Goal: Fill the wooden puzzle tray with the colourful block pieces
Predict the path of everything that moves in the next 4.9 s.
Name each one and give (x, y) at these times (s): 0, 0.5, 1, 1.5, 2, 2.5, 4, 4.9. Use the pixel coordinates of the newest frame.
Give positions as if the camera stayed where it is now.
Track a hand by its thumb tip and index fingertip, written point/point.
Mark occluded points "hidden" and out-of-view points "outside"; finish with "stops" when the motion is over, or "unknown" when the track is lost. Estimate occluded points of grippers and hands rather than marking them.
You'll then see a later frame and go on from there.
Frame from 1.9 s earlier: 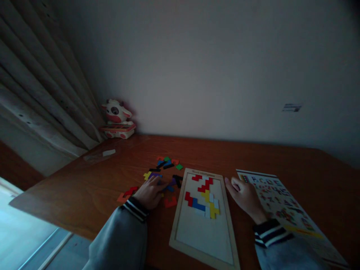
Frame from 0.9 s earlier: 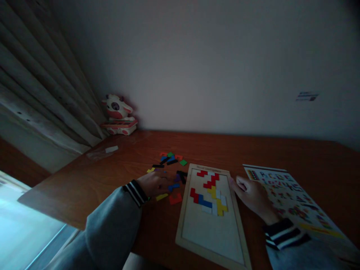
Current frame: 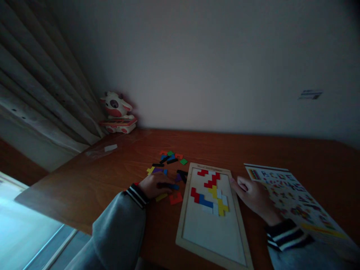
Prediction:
blue L-shaped block: (175, 187) (195, 167) (198, 170) stops
yellow T-shaped block: (150, 170) (150, 170) (150, 170) (150, 170) (150, 170) (150, 170) hidden (198, 177)
left hand: (172, 193)/(175, 184) (192, 172)/(193, 169) (197, 172)/(197, 173) (197, 173)/(199, 173) (196, 175)/(197, 174) (195, 174)/(196, 172) (152, 170)/(155, 167) (196, 178)/(203, 176)

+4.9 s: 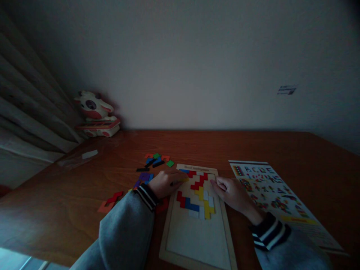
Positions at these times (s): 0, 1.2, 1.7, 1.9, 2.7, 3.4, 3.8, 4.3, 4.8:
green square block: (170, 164) (170, 164) (170, 164) (170, 164) (170, 164) (166, 169) (190, 177) (194, 178) (198, 178)
left hand: (182, 182)/(189, 179) (182, 187)/(188, 183) (186, 190)/(192, 180) (187, 192)/(193, 180) (171, 170)/(172, 162) (169, 169)/(170, 167) (194, 180)/(197, 179) (197, 182)/(200, 182) (197, 185)/(201, 184)
right hand: (212, 182)/(225, 192) (212, 182)/(220, 190) (211, 183)/(206, 176) (211, 183)/(205, 176) (212, 182)/(208, 175) (213, 179)/(210, 172) (213, 179)/(210, 172) (213, 179)/(209, 173) (212, 180)/(208, 175)

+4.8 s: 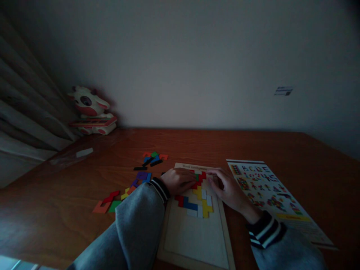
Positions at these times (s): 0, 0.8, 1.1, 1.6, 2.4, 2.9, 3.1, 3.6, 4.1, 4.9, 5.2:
purple T-shaped block: hidden hidden hidden hidden (159, 180) (161, 168) (182, 174) (191, 169) (191, 171) (176, 168) (186, 175)
left hand: (195, 184)/(199, 182) (183, 174)/(188, 171) (173, 177)/(178, 175) (175, 178)/(179, 175) (159, 181)/(165, 179) (170, 166)/(173, 162) (181, 173)/(184, 172) (183, 176)/(189, 171) (191, 169)/(195, 170) (180, 169)/(183, 168) (184, 174)/(187, 171)

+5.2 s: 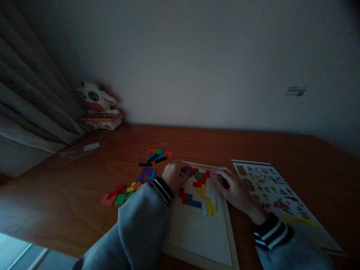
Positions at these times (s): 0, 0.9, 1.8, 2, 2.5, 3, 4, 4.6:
left hand: (189, 171)/(191, 168) (188, 172)/(192, 169) (191, 171)/(193, 168) (193, 172)/(194, 172) (192, 171)/(194, 170) (193, 175)/(194, 174) (188, 186)/(196, 185) (188, 190)/(200, 188)
right hand: (215, 178)/(210, 174) (215, 179)/(210, 175) (215, 179)/(210, 175) (215, 179)/(210, 175) (215, 179)/(210, 176) (215, 179)/(210, 177) (211, 184)/(209, 177) (208, 201)/(203, 184)

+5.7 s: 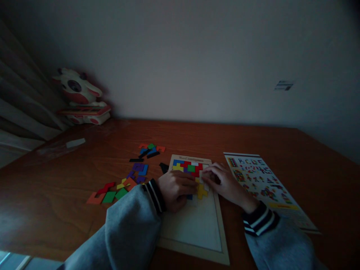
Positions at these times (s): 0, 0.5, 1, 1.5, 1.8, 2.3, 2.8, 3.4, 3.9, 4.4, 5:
yellow stepped block: (201, 193) (203, 199) (203, 199) (203, 199) (203, 199) (202, 201) stops
left hand: (183, 196)/(199, 194) (185, 197)/(200, 194) (188, 196)/(201, 193) (190, 195)/(200, 192) (196, 208)/(200, 198) (198, 210)/(197, 203) (196, 210)/(194, 203) (195, 206)/(198, 192) (196, 205)/(199, 192) (198, 204)/(198, 192) (199, 198)/(196, 191)
right hand: (204, 178)/(202, 174) (203, 183)/(200, 174) (202, 184)/(201, 174) (202, 185)/(200, 174) (204, 188)/(201, 176) (201, 193)/(200, 176) (198, 194)/(200, 175) (202, 184)/(201, 175) (201, 183)/(201, 175) (203, 188)/(202, 175) (203, 192)/(201, 176)

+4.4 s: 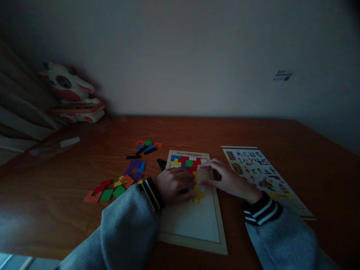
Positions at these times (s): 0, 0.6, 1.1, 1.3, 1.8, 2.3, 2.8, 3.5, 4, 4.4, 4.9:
left hand: (196, 197)/(197, 185) (197, 192)/(195, 184) stops
right hand: (202, 182)/(200, 168) (202, 185)/(199, 169) (203, 188)/(200, 171) (202, 177)/(201, 173) (199, 176)/(201, 174) (200, 175)/(201, 174) (200, 175)/(201, 174) (202, 182)/(207, 177) (203, 195)/(206, 177) stops

